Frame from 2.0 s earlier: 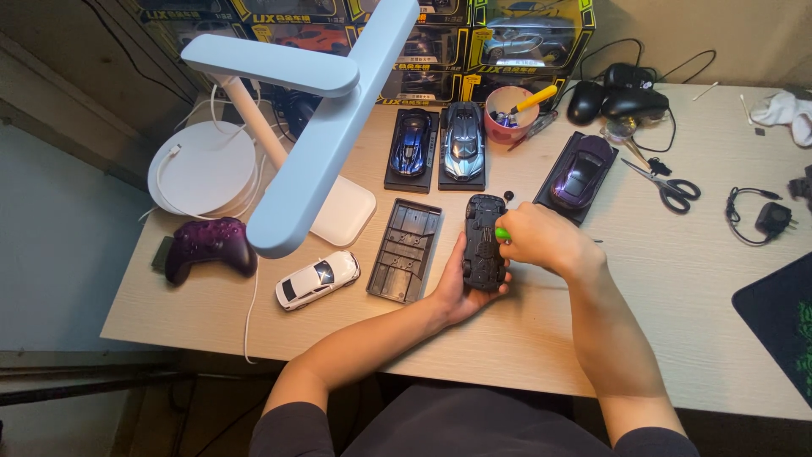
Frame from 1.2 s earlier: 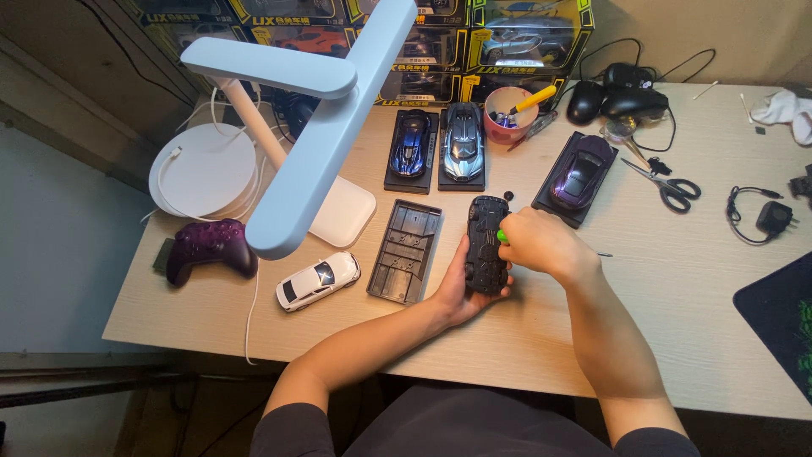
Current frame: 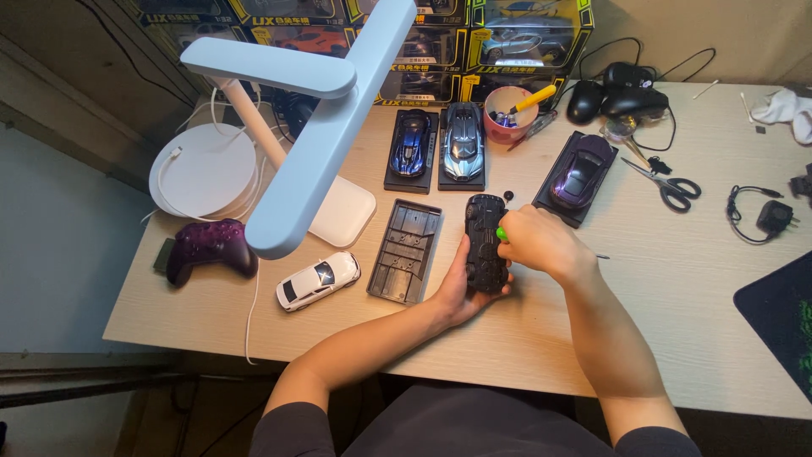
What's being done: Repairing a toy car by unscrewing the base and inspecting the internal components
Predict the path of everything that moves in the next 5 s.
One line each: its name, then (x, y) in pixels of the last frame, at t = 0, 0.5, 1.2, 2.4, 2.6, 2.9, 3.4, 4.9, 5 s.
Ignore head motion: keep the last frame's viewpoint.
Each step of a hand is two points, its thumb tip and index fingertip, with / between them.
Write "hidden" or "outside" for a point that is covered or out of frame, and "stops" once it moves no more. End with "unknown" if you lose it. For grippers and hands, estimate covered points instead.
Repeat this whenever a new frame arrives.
green-handled screwdriver: (502, 234) (502, 236) (498, 235) (575, 158) (546, 154) hidden hidden (416, 184) (445, 165)
right hand: (504, 241)/(524, 250) (504, 247)/(520, 247) (500, 246)/(519, 248) (568, 164)/(565, 163) (551, 155)/(557, 149) (551, 148)/(555, 138) (552, 147)/(552, 143) (413, 189)/(420, 187) (422, 165)/(427, 166)

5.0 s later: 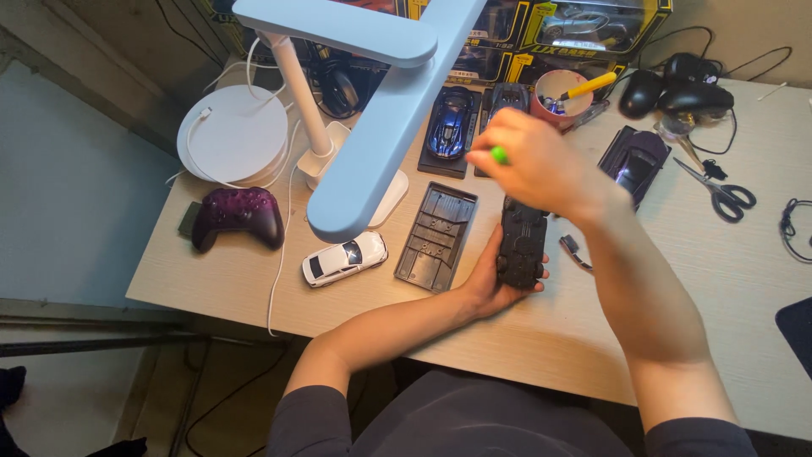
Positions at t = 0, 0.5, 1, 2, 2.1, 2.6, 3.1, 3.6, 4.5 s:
green-handled screwdriver: (499, 155) (599, 203) (588, 179) stops
left hand: (498, 222)/(540, 250) (497, 224)/(540, 240) (497, 225)/(539, 249) (513, 231)/(536, 244) (515, 232)/(532, 240) (515, 231)/(527, 234) stops
right hand: (474, 153)/(478, 153) (614, 186)/(611, 193) (596, 157)/(598, 176) (607, 185)/(625, 171) (606, 173)/(625, 167) (609, 179)/(623, 160) (602, 161)/(619, 163) (608, 174)/(626, 155) (614, 167)/(618, 160)

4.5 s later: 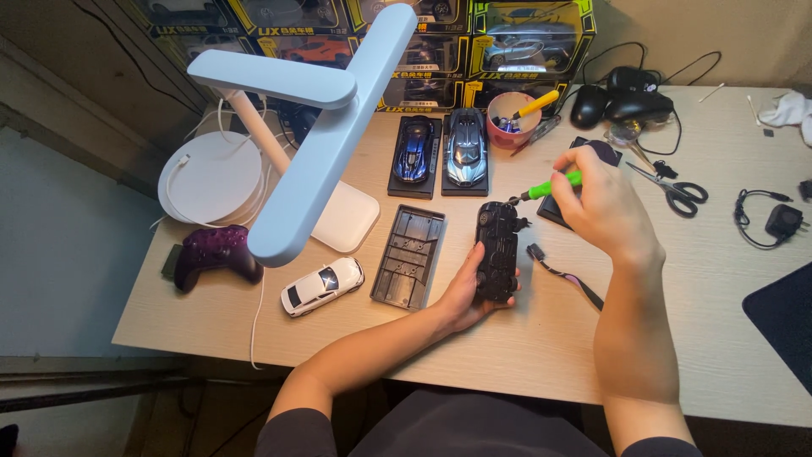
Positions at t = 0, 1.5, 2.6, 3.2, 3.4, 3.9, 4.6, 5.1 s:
black toy car: (496, 251) (501, 254) (502, 256) (503, 255) (502, 255) (500, 254) (494, 252) (479, 215)
green-handled screwdriver: (542, 190) (550, 193) (551, 194) (552, 193) (553, 194) (549, 193) (582, 178) (544, 241)
left hand: (483, 243)/(495, 247) (482, 244)/(517, 259) (482, 245)/(518, 261) (485, 246)/(503, 252) (486, 247)/(502, 252) (482, 245)/(500, 250) (476, 242)/(505, 256) (487, 229)/(467, 194)
right hand: (558, 176)/(561, 170) (566, 170)/(574, 182) (568, 185)/(581, 163) (575, 181)/(577, 173) (567, 169)/(577, 182) (564, 190)/(576, 170) (593, 149)/(593, 157) (539, 193)/(510, 190)

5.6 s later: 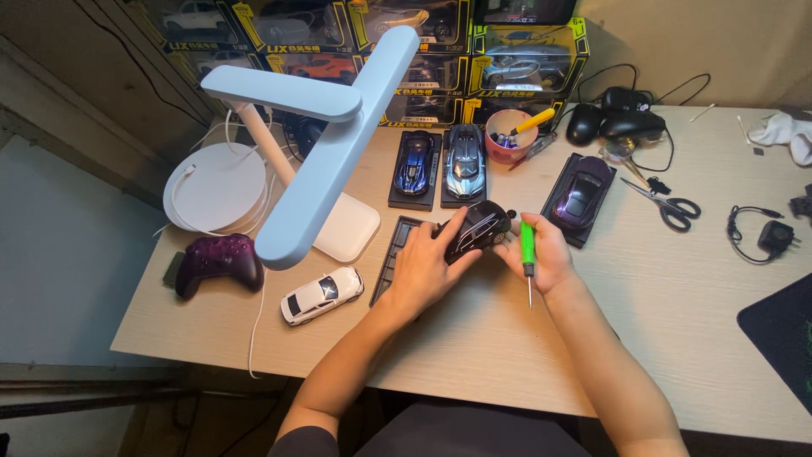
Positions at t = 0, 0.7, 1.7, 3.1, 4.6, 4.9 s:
black toy car: (473, 231) (468, 236) (472, 227) (405, 182) (475, 176) (475, 179)
green-handled screwdriver: (528, 259) (516, 265) (518, 264) (451, 249) (536, 220) (541, 229)
left hand: (478, 254)/(465, 210) (469, 257)/(463, 215) (473, 249)/(461, 207) (407, 208)/(381, 173) (469, 178)/(480, 185) (468, 178)/(478, 189)
right hand: (523, 214)/(501, 215) (506, 216)/(485, 221) (517, 211)/(504, 212) (415, 226)/(410, 225) (551, 202)/(575, 239) (562, 238)/(558, 229)

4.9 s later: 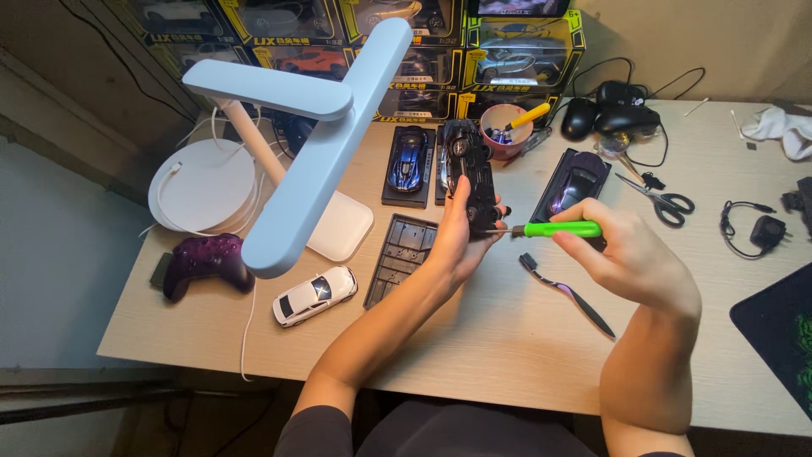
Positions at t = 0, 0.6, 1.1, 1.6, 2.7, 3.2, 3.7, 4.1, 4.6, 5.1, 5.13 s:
green-handled screwdriver: (539, 230) (538, 227) (542, 228) (541, 229) (535, 227) (536, 233) (535, 230) (538, 233) (585, 229) (532, 221) (527, 224)
left hand: (464, 177)/(474, 188) (460, 170)/(480, 177) (467, 174)/(469, 173) (464, 175)/(469, 176) (457, 171)/(470, 175) (460, 172)/(475, 178) (450, 167)/(482, 181) (447, 166)/(489, 184) (446, 164)/(500, 185) (461, 168)/(470, 169) (460, 166)/(466, 166)
right hand: (560, 239)/(556, 230) (557, 234)/(559, 209) (573, 206)/(559, 212) (561, 215)/(564, 230) (558, 226)/(557, 208) (549, 245)/(559, 228) (558, 233)/(558, 222) (564, 247)/(580, 207) (618, 226)/(626, 215) (524, 213)/(531, 185) (517, 217)/(516, 184)

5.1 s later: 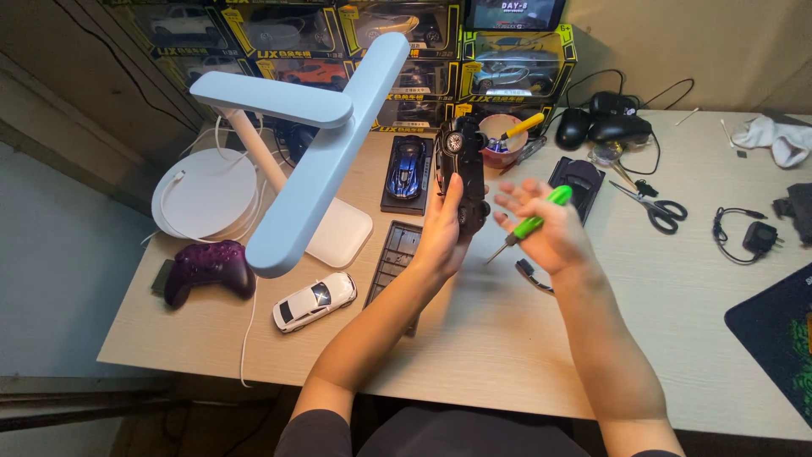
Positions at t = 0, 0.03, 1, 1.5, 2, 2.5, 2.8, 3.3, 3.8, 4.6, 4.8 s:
black toy car: (463, 175) (460, 175) (500, 190) (499, 187) (498, 204) (493, 217) (494, 216) (495, 214) (499, 212) stops
green-handled screwdriver: (527, 226) (521, 228) (506, 220) (499, 223) (501, 236) (500, 243) (500, 244) (502, 242) (502, 239) (513, 247) (509, 246)
left hand: (457, 174)/(466, 176) (457, 173)/(462, 173) (499, 222)/(480, 173) (498, 215)/(471, 172) (500, 241)/(473, 186) (499, 255)/(471, 220) (501, 250)/(469, 213) (497, 249)/(471, 216) (499, 247)/(474, 210) stops
right hand: (518, 218)/(525, 190) (512, 222)/(510, 190) (502, 191)/(493, 200) (502, 197)/(497, 206) (513, 203)/(489, 205) (514, 212)/(478, 218) (515, 211)/(478, 218) (520, 214)/(483, 218) (525, 205)/(486, 211) (540, 207)/(499, 208) (537, 207)/(493, 208)

